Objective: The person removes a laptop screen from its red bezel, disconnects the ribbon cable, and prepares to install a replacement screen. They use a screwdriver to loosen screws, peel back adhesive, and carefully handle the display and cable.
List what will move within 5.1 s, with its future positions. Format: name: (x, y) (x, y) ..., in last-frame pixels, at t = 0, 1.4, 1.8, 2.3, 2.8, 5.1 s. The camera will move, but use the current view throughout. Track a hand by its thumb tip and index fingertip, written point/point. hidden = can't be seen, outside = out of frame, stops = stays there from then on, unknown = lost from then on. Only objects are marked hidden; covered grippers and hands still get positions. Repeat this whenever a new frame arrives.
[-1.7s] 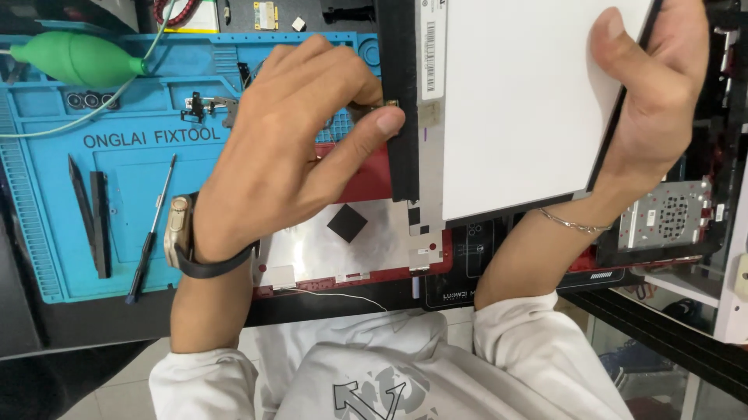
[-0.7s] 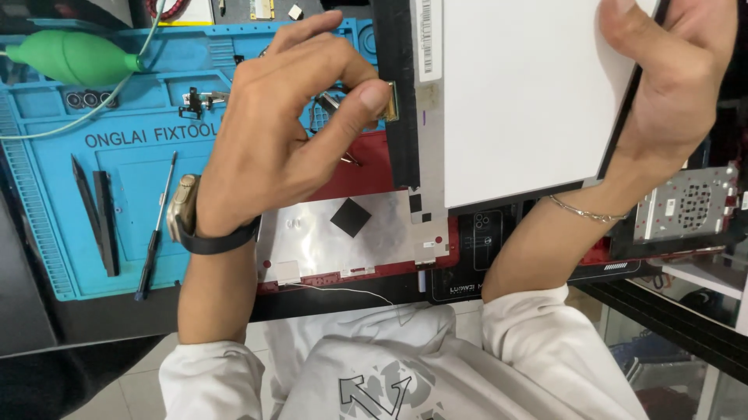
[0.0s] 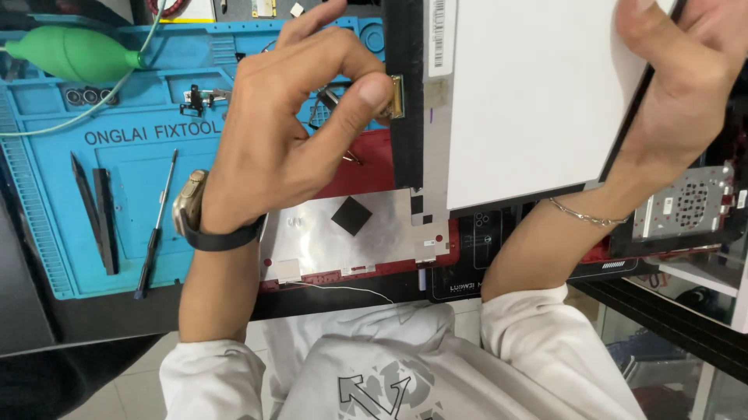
laptop LCD screen panel: (524, 72) (546, 82) (547, 88) (531, 65) (522, 78) (212, 164)
thin display cable with webcam board: (334, 103) (400, 109) (401, 115) (382, 75) (331, 115) hidden
left hand: (368, 83)/(362, 107) (396, 107)/(383, 115) (398, 121)/(389, 127) (379, 80)/(373, 86) (372, 100)/(358, 109) unknown
right hand: (633, 20)/(612, 23) (668, 30)/(643, 12) (646, 26)/(622, 13) (661, 22)/(644, 37) (608, 35)/outside (652, 8)/outside

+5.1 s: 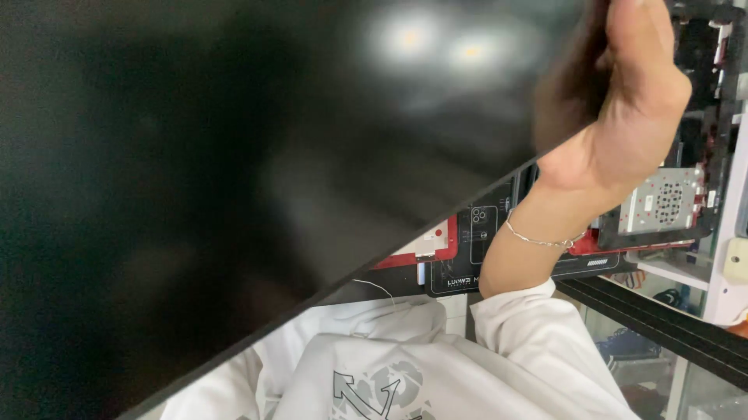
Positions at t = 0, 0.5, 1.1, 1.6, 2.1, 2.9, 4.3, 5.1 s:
laptop LCD screen panel: (234, 128) (217, 169) (329, 52) (389, 97) (420, 119) (339, 122) (342, 147) (342, 147)
thin display cable with webcam board: hidden hidden (367, 156) (289, 248) (182, 271) (367, 230) (319, 209) (274, 242)
right hand: (652, 3)/outside (544, 29)/(516, 15) (578, 34)/(565, 4) (585, 75)/(545, 91) (548, 82)/(518, 82) (429, 97)/(429, 77) (370, 254)/(367, 248) (376, 255)/(374, 248)

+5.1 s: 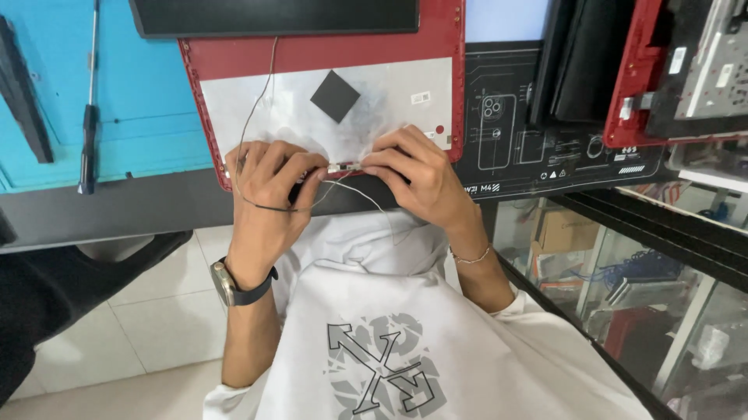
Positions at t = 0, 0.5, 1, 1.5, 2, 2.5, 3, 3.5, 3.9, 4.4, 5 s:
thin display cable with webcam board: (241, 152) (256, 153) (252, 154) (237, 151) (242, 126) (227, 117) stops
red laptop lid with foil lining: (330, 90) (330, 90) (335, 71) (334, 61) stops
left hand: (322, 172)/(322, 168) (325, 173)/(323, 168) (313, 173)/(323, 150) (312, 166)/(324, 145) (302, 182)/(306, 149) (304, 178)/(284, 146) (299, 165)/(300, 153) (293, 159)/(309, 138) (290, 161)/(309, 141) (292, 162)/(315, 136) (293, 163)/(317, 136)
right hand: (370, 169)/(368, 159) (362, 177)/(361, 162) (365, 170)/(360, 154) (366, 157)/(361, 140) (370, 152)/(367, 142) (374, 143)/(360, 128) (388, 143)/(377, 136) (393, 144)/(374, 139) (387, 144)/(376, 140) (388, 143)/(376, 139) (386, 150)/(362, 144)

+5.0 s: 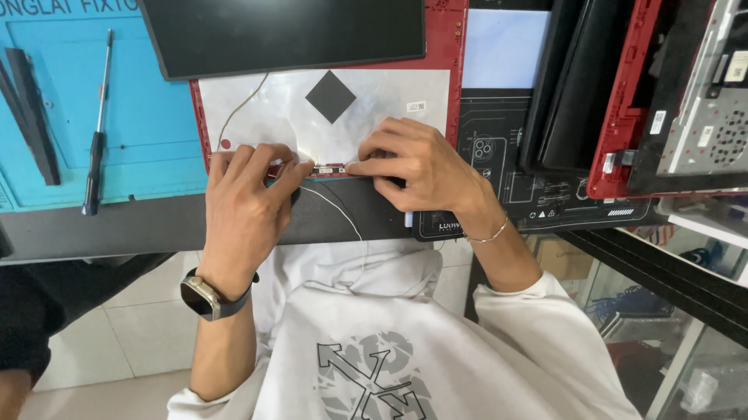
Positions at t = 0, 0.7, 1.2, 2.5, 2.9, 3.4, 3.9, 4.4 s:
thin display cable with webcam board: (219, 142) (213, 174) (214, 175) (210, 177) (215, 173) (221, 167) (220, 160) (216, 145)
left hand: (286, 187)/(310, 162) (314, 190)/(335, 168) (317, 190)/(331, 169) (299, 197)/(323, 175) (296, 193)/(317, 171) (295, 177)/(313, 156) (308, 162)/(315, 152) (320, 146)/(315, 139)
right hand: (380, 176)/(355, 171) (371, 171)/(358, 167) (374, 178)/(350, 169) (367, 192)/(343, 174) (371, 196)/(341, 173) (374, 198)/(338, 173) (376, 198)/(352, 182) (379, 189)/(353, 164)

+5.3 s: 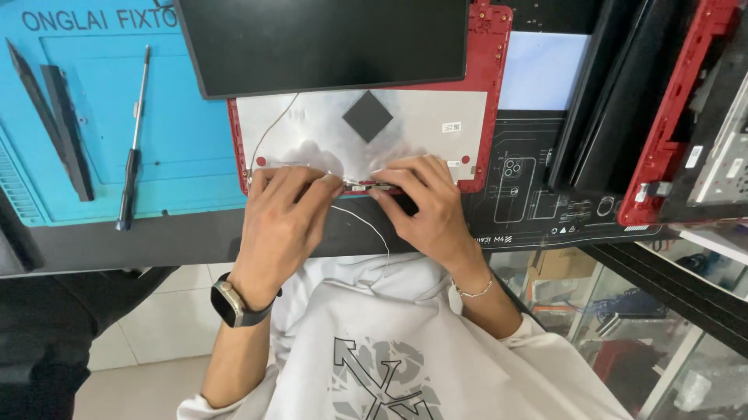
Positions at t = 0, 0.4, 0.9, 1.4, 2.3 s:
thin display cable with webcam board: (250, 169) (245, 191) stops
left hand: (336, 195)/(338, 181) (354, 189)/(355, 185) (355, 184)/(356, 178) (335, 200)/(352, 180) (333, 207)/(352, 189)

